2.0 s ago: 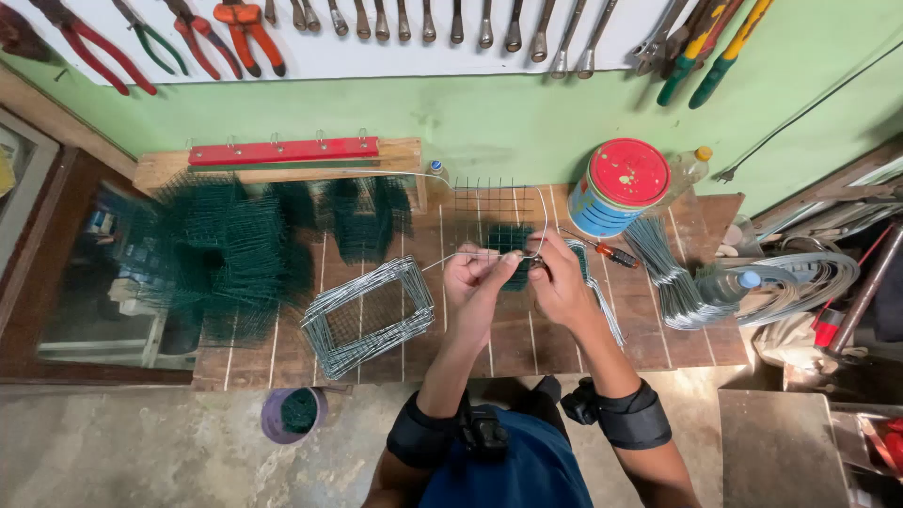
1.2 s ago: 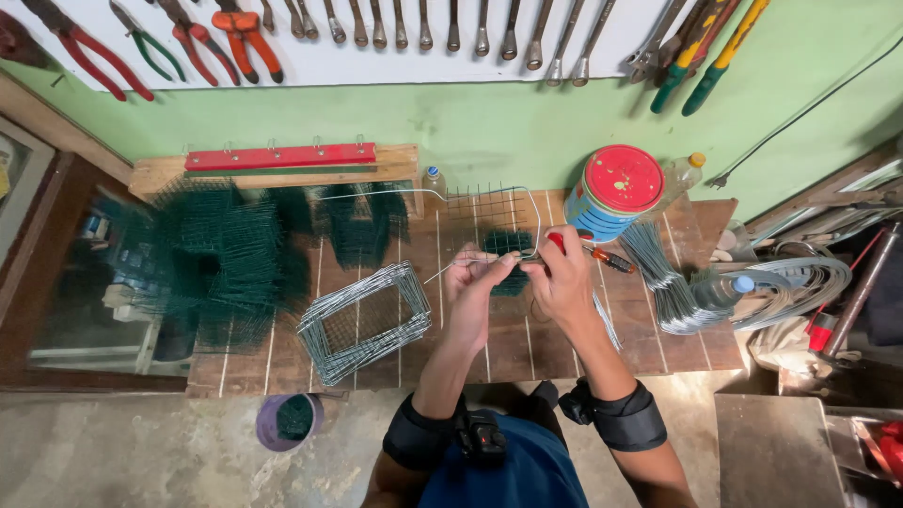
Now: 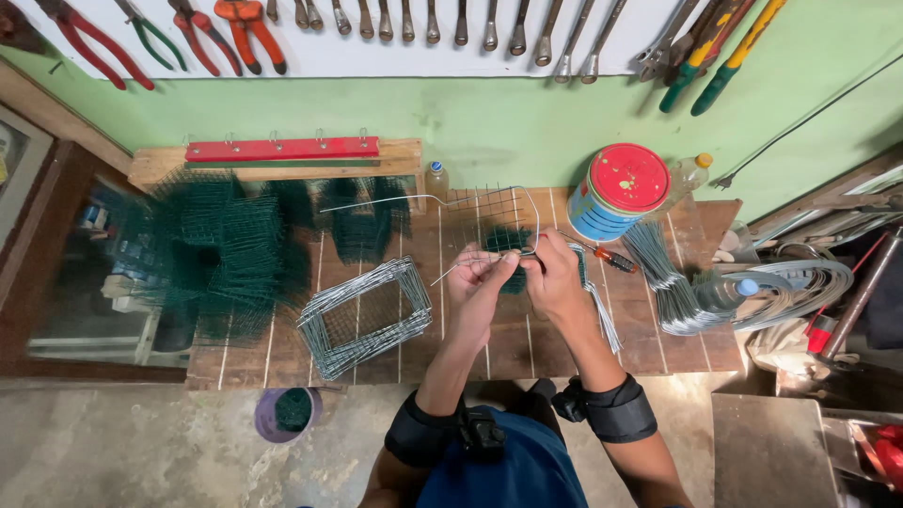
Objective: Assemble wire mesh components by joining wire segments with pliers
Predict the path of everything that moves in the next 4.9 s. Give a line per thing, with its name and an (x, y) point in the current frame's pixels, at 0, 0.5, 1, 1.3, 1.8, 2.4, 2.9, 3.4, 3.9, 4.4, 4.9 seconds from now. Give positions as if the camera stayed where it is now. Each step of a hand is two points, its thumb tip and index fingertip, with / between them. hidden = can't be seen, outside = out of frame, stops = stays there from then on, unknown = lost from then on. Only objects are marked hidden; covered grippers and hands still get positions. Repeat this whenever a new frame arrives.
wire mesh panel with bent wire frame: (488, 222) (483, 222) (482, 224) (481, 226) (474, 220) (516, 269) (486, 239) (482, 220) (487, 221) (487, 215) (481, 213)
red-handled pliers: (536, 255) (525, 259) (524, 263) (524, 266) (526, 263) (586, 235) (561, 265) (607, 257) (567, 252) stops
left hand: (512, 259)/(512, 257) (510, 263)/(513, 255) (512, 266)/(509, 259) (511, 268)/(501, 266) (496, 248)/(483, 257) (499, 269)/(504, 262) (469, 225)/(486, 224) (471, 228)/(442, 193) (470, 230)/(465, 213) (484, 236)/(465, 203) (516, 247)/(518, 224)
right hand: (519, 255)/(530, 250) (517, 258)/(523, 261) (522, 266)/(513, 268) (522, 271)/(513, 284) (527, 268)/(519, 270) (582, 219)/(562, 227) (537, 266)/(546, 260) (577, 230)/(616, 225) (548, 236)/(542, 244) (551, 233)/(540, 247) (544, 235)/(532, 246)

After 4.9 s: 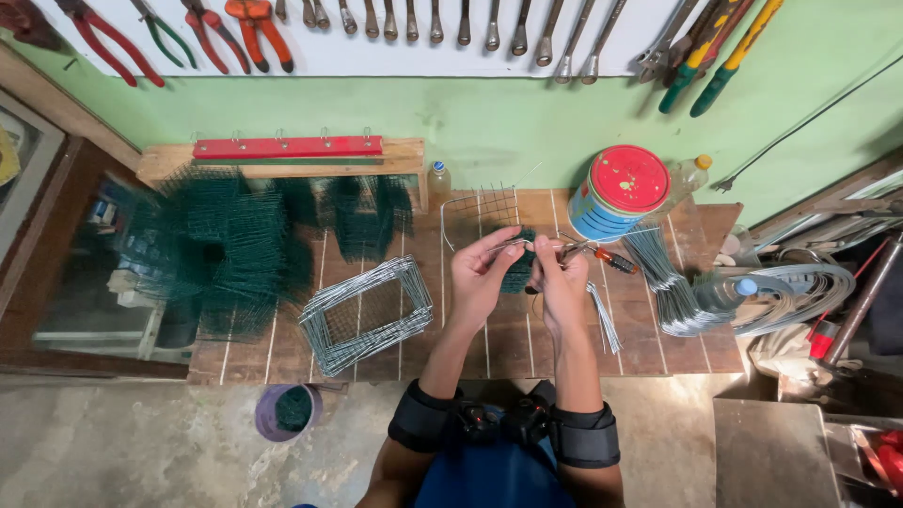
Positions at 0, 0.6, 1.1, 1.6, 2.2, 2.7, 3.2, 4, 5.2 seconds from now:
wire mesh panel with bent wire frame: (481, 216) (475, 218) (471, 219) (463, 217) (477, 219) (492, 222) (508, 240) (473, 227) (477, 232)
red-handled pliers: (562, 260) (558, 261) (557, 260) (550, 263) (560, 274) (570, 275) (575, 273) (534, 281) (515, 296)
left hand: (514, 249)/(517, 227) (510, 249)/(508, 229) (508, 250)/(503, 231) (501, 247)/(495, 225) (514, 255)/(500, 223) (527, 258)/(520, 230) (535, 265)/(538, 252) (507, 255)/(500, 231) (501, 254)/(505, 240)
right hand: (543, 238)/(531, 249) (540, 240)/(526, 251) (538, 241)/(524, 252) (523, 254)/(518, 246) (526, 258)/(529, 248) (537, 258)/(546, 248) (549, 260)/(556, 265) (532, 262)/(522, 268) (522, 257)/(511, 285)

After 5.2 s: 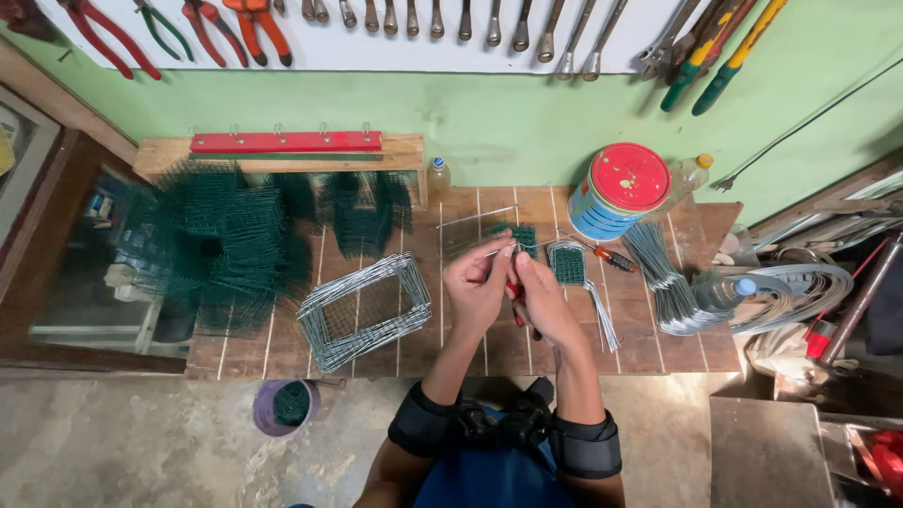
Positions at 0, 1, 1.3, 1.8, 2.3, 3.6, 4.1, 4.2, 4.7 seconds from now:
wire mesh panel with bent wire frame: (480, 229) (488, 222) (497, 223) (477, 219) (480, 225) (496, 227) (509, 238) stops
red-handled pliers: (518, 294) (549, 258) (554, 260) (541, 268) (528, 265) (566, 266) stops
left hand: (504, 251)/(508, 237) (513, 260)/(505, 228) (514, 264)/(512, 233) (510, 258)/(499, 227) (506, 260)/(496, 236) (515, 274)/(514, 239) (522, 283)/(528, 250) stops
right hand: (525, 255)/(513, 283) (528, 267)/(533, 242) (529, 269)/(541, 247) (523, 262)/(528, 252) (519, 266)/(524, 268) (544, 287)/(559, 265) (548, 296)/(556, 268) (550, 297)/(555, 267) (550, 296)/(563, 272)

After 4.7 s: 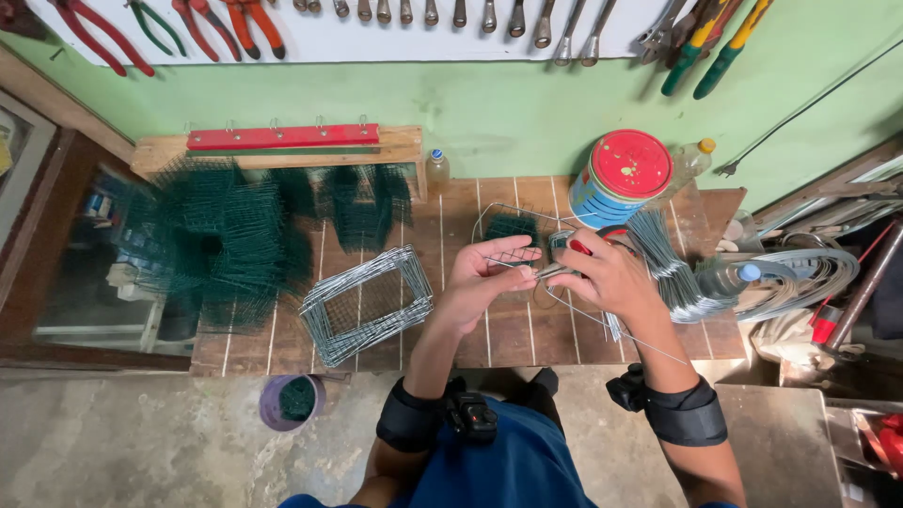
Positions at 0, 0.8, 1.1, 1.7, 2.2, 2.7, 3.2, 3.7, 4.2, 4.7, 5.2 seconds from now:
wire mesh panel with bent wire frame: (514, 227) (496, 215) (496, 222) (487, 218) (483, 218) (464, 215) stops
red-handled pliers: (569, 257) (558, 265) (547, 261) (541, 275) (536, 277) (548, 287) (534, 284) (540, 286) (534, 291) (542, 285) (542, 289)
left hand: (526, 272)/(529, 239) (527, 258)/(525, 232) (528, 256)/(527, 236) (524, 259)/(520, 233) (526, 260)/(516, 233) (508, 247)/(495, 221) (502, 245)/(493, 223) (504, 249)/(494, 225) (506, 248)/(498, 227) stops
right hand: (550, 283)/(563, 259) (542, 265)/(553, 266) (540, 262)/(548, 278) (549, 264)/(540, 270) (551, 265)/(523, 269) (525, 282)/(530, 243) (506, 288)/(518, 239) (512, 287)/(516, 247) (509, 294)/(521, 241) (520, 296)/(524, 248) (516, 297)/(521, 248)

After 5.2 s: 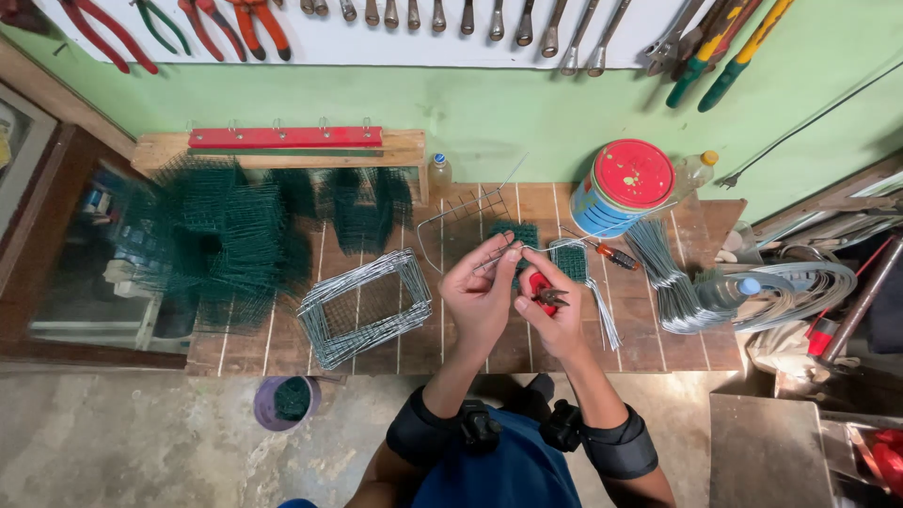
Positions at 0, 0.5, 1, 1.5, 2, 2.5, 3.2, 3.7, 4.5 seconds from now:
wire mesh panel with bent wire frame: (464, 224) (467, 228) (482, 217) (490, 220) (497, 224) (500, 225) (493, 239) (480, 228) (541, 207)
red-handled pliers: (545, 294) (541, 292) (553, 268) (560, 258) (564, 261) (562, 261) (552, 272) (539, 273) (613, 263)
left hand: (510, 255)/(503, 235) (511, 254)/(504, 235) (518, 257)/(507, 227) (524, 262)/(516, 232) (528, 267)/(522, 235) (528, 269)/(524, 237) (531, 273)/(529, 254) (519, 261)/(513, 236) (562, 259)/(558, 210)
right hand: (518, 302)/(524, 252) (517, 300)/(522, 252) (540, 271)/(545, 250) (539, 267)/(549, 248) (543, 272)/(558, 261) (539, 275)/(557, 265) (538, 265)/(553, 269) (521, 275)/(534, 261) (585, 246)/(581, 246)

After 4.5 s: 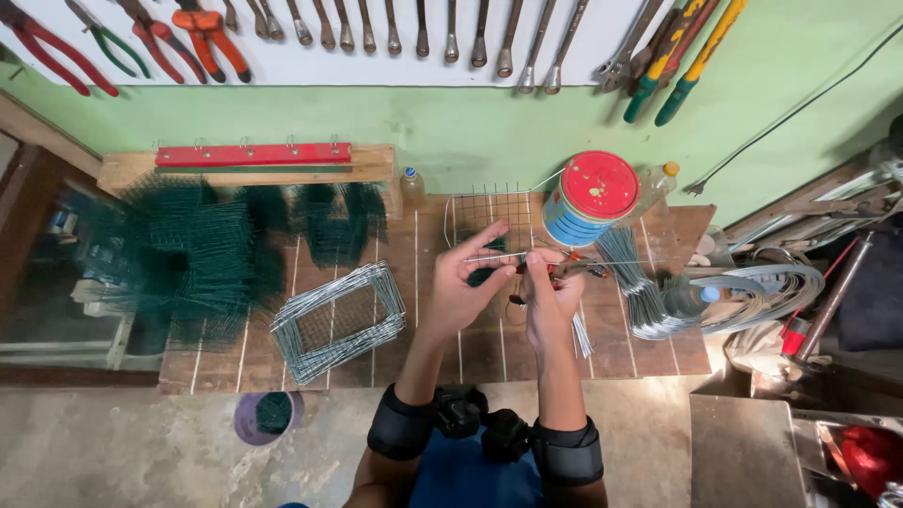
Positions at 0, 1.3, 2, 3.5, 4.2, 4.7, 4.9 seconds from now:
wire mesh panel with bent wire frame: (490, 219) (503, 216) (478, 220) (473, 232) (485, 235) (490, 236) (499, 239)
red-handled pliers: (562, 271) (580, 265) (555, 261) (521, 286) stops
left hand: (510, 270)/(504, 221) (522, 250)/(516, 220) (497, 251)/(495, 228) (496, 264)/(490, 234) (505, 269)/(500, 240) (508, 267)/(505, 240) (510, 262)/(511, 243)
right hand: (534, 255)/(531, 255) (553, 246)/(553, 248) (526, 246)/(529, 244) (502, 286)/(503, 280) (519, 276)/(521, 283) (523, 273)/(525, 288) (524, 270)/(525, 287)

